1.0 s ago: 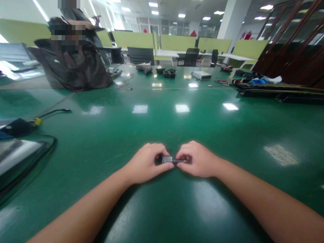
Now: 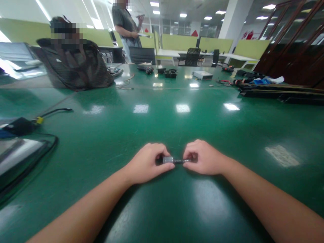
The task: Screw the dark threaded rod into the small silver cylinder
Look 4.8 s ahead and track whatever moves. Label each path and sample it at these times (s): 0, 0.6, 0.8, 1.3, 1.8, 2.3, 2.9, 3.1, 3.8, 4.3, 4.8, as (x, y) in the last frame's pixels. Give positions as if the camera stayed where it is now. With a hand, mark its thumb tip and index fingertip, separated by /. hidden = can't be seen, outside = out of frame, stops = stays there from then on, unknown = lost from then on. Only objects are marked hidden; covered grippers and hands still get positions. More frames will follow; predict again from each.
right hand: (186, 165)/(187, 164) (192, 163)/(192, 162) (182, 165)/(183, 163) (179, 167)/(175, 164) (178, 166)/(176, 164) (180, 166)/(177, 165) (181, 166)/(180, 164) (182, 166)/(181, 164) (190, 162)/(189, 161) (189, 163)/(188, 162) (180, 165)/(177, 162)

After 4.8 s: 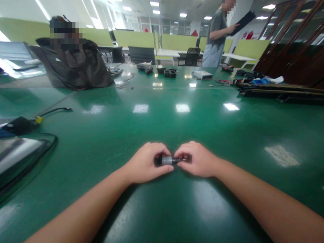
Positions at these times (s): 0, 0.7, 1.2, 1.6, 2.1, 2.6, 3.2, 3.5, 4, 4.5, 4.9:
right hand: (179, 164)/(176, 161) (177, 165)/(174, 162) (177, 166)/(175, 163) (178, 166)/(176, 163) (178, 166)/(178, 163) (179, 165)/(180, 162) (190, 160)/(192, 158) (190, 163)/(190, 160) (179, 165)/(174, 161) (178, 165)/(175, 162) (176, 165)/(174, 163)

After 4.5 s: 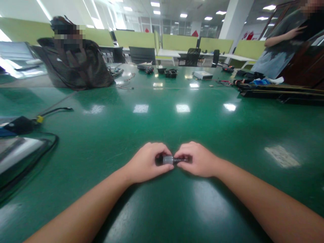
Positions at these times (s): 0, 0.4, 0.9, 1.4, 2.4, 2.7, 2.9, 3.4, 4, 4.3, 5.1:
right hand: (179, 165)/(175, 162) (177, 165)/(175, 163) (178, 164)/(176, 163) (180, 165)/(178, 164) (182, 165)/(183, 163) (194, 158)/(193, 157) (192, 161)/(192, 159) (180, 165)/(179, 162) (177, 166)/(174, 162) stops

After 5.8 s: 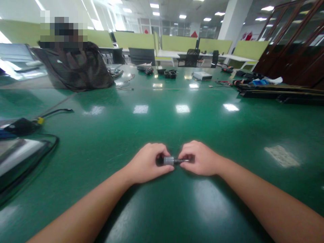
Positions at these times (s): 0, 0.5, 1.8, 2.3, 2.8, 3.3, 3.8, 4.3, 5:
right hand: (183, 165)/(180, 164) (187, 164)/(186, 163) (181, 165)/(178, 162) (179, 165)/(176, 163) (179, 165)/(176, 164) (181, 165)/(178, 164) (184, 165)/(182, 163) (191, 163)/(190, 162) (180, 166)/(175, 163)

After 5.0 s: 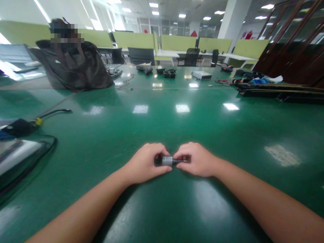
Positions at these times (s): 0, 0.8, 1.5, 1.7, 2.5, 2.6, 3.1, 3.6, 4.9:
right hand: (177, 166)/(173, 163) (175, 166)/(173, 164) (178, 166)/(175, 164) (179, 165)/(176, 164) (183, 166)/(181, 164) (184, 165)/(182, 164) (194, 162)/(192, 160) (185, 164)/(184, 162) (177, 165)/(173, 164)

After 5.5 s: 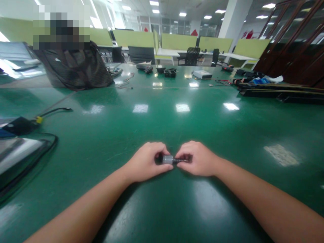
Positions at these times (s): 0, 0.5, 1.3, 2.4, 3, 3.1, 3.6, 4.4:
right hand: (179, 165)/(177, 163) (181, 165)/(180, 163) (193, 161)/(192, 159) (178, 163)/(175, 160) (178, 164)/(176, 162) (178, 164)/(177, 163) (182, 163)/(182, 163) (184, 164)/(184, 161)

